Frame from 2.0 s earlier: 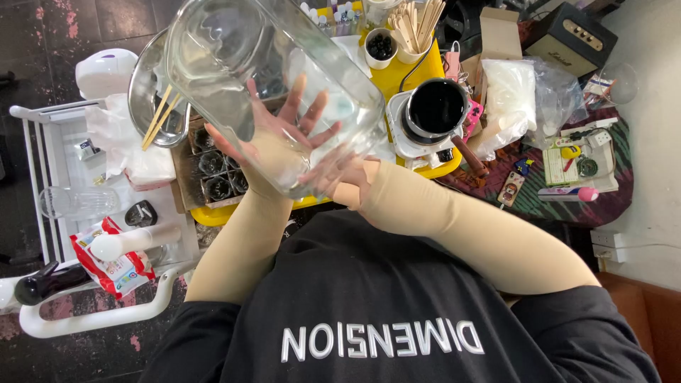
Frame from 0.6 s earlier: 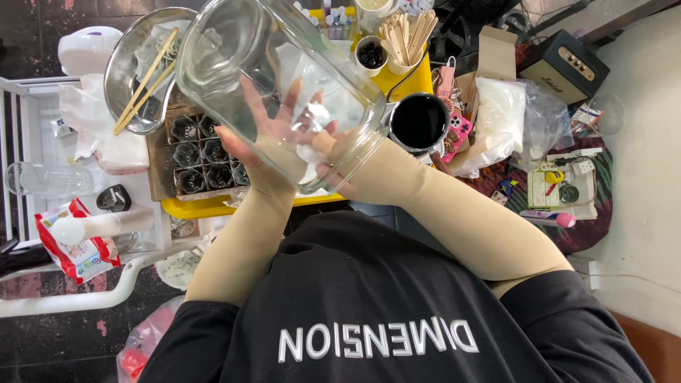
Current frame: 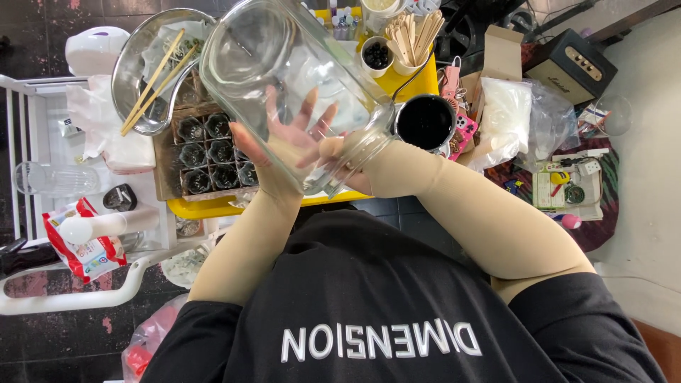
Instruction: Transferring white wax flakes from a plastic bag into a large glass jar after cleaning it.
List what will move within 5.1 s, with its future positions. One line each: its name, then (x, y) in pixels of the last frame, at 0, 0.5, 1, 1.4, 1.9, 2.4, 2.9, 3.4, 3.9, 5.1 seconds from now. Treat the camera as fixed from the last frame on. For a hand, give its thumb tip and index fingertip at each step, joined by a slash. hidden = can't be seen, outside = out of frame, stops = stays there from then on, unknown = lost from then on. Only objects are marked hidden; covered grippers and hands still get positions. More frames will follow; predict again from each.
large clear glass jar: (296, 94) (268, 85) (250, 87) (248, 86) (238, 84) (245, 77) (250, 84) (263, 81) (272, 85) (275, 90)
crumpled white tissue: (325, 170) (317, 155) (313, 151) (317, 158) (359, 152) (331, 144) (307, 191) (299, 180) (298, 173) (294, 144)
left hand: (224, 131)/(270, 86) (205, 126)/(250, 69) (195, 129)/(230, 75) (195, 137)/(224, 79) (182, 131)/(216, 77) (185, 123)/(222, 68) (185, 127)/(226, 68) (192, 125)/(229, 68) (197, 127)/(239, 67) (200, 130)/(236, 75)
right hand: (313, 157)/(318, 150) (339, 156)/(321, 138) (339, 171)/(312, 154) (333, 166)/(318, 146) (370, 156)/(366, 146) (348, 164)/(324, 132) (325, 194)/(307, 182) (331, 142)/(324, 126) (295, 164)/(298, 166) (304, 189)/(280, 181)

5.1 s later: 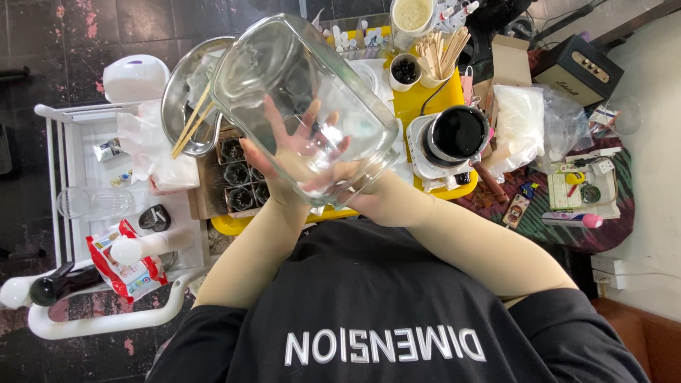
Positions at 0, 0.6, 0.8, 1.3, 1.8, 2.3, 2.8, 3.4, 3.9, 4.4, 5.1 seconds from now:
large clear glass jar: (303, 109) (284, 116) (270, 126) (264, 127) (297, 134) (363, 162) (378, 152) (378, 143) (407, 143) stops
crumpled white tissue: (325, 157) (398, 175) (378, 164) (374, 157) (418, 141) (397, 118) (396, 83) (392, 87) (455, 105) (417, 192) (449, 170)
left hand: (237, 146)/(268, 96) (229, 139)/(277, 99) (218, 153)/(266, 107) (204, 158)/(258, 116) (232, 148)/(289, 118) (295, 151)/(349, 147) (329, 157)/(374, 160) (319, 152)/(376, 164) (313, 153)/(365, 188) (317, 188)/(330, 208) (331, 195)/(336, 209)
right hand: (334, 200)/(312, 192) (415, 185)/(410, 176) (392, 173)/(389, 166) (373, 180)/(370, 156) (414, 150)/(423, 137) (399, 131)/(412, 107) (394, 88)/(397, 70) (387, 92)/(389, 75) (453, 113)/(466, 92) (419, 202)/(424, 190) (434, 169)/(449, 165)

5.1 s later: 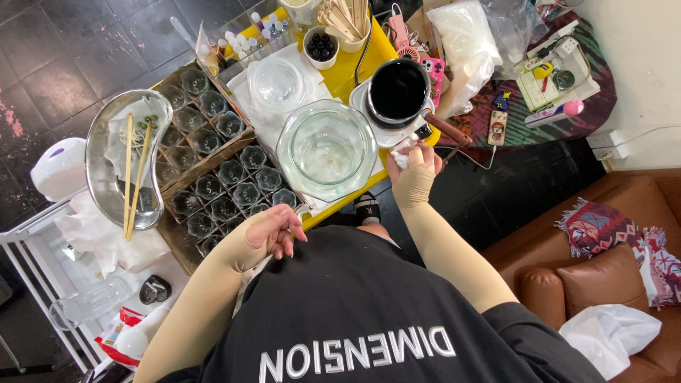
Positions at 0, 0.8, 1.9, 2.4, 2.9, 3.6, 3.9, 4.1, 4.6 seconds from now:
crumpled white tissue: (403, 155) (402, 157) (421, 151) (412, 163) (429, 177) (457, 165) stops
left hand: (284, 212)/(294, 225) (287, 209)/(292, 223) (293, 212)/(295, 226) (316, 231)/(314, 242) (385, 228)/(394, 223) (404, 165)/(403, 169) (407, 164)/(411, 171) stops
right hand: (389, 158)/(403, 151) (394, 164)/(401, 157) (426, 142)/(435, 146) (402, 173)/(423, 159) (420, 186)/(439, 168) (447, 173)/(467, 159) stops

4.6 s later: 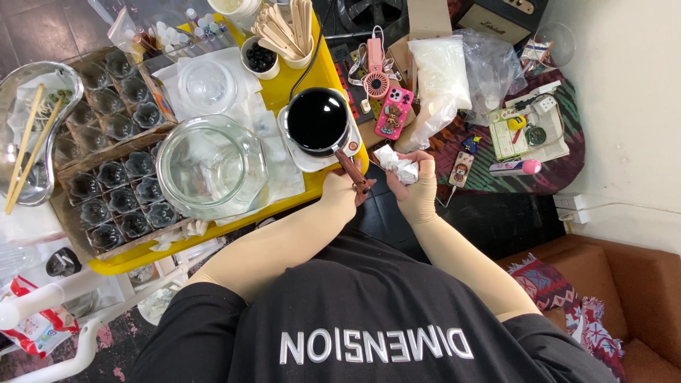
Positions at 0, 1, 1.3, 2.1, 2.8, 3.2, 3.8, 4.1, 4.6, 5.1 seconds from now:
crumpled white tissue: (397, 165) (399, 161) (399, 162) (338, 135) (33, 345) (148, 366) hidden hidden hidden hidden
left hand: (357, 161)/(360, 169) (357, 170)/(359, 174) (353, 165)/(356, 171) (250, 241)/(267, 219) (38, 349)/(37, 309) (142, 366)/(131, 371) (188, 324)/(166, 317) (204, 300)/(192, 304) (211, 302)/(190, 311) (195, 295)/(190, 302)
right hand: (389, 172)/(407, 158) (390, 167)/(410, 155) (389, 167)/(410, 156) (335, 158)/(348, 109) (70, 349)/outside (125, 375)/(53, 377) (205, 322)/(197, 320) (202, 323)/(194, 322) (203, 318)/(194, 317) (208, 310)/(200, 310)

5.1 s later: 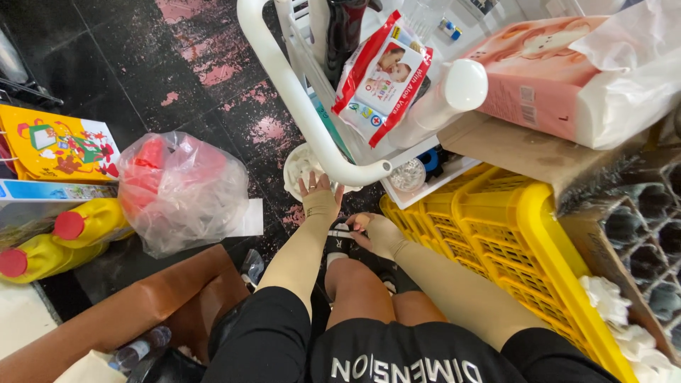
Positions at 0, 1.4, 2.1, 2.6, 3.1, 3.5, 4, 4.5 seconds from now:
left hand: (341, 185)/(324, 174) outside outside outside outside outside outside outside
right hand: (353, 238)/(349, 224) outside outside outside outside outside outside outside

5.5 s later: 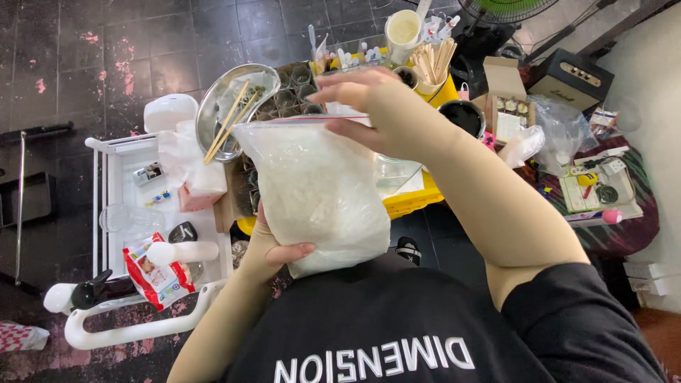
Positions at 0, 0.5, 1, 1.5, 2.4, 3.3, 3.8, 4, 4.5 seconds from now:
zip bag of white wax flakes: (317, 197) (250, 178) (295, 171) (312, 181) (313, 182) (315, 189) stops
left hand: (308, 253)/(285, 183) (274, 228)/(228, 176) (324, 195)/(283, 168) (280, 201)/(265, 172) (288, 135)/(302, 137) (305, 160)/(306, 166) (309, 164)/(306, 173) (314, 167)/(310, 175) (318, 175)/(316, 177)
right hand: (329, 130)/(318, 102) (232, 122)/(237, 109) (269, 133)/(273, 132) (305, 141)/(308, 144) (298, 137)/(297, 130) (313, 173)/(317, 142) (315, 183)/(312, 153) (313, 187)/(310, 154) (325, 181)/(317, 154)

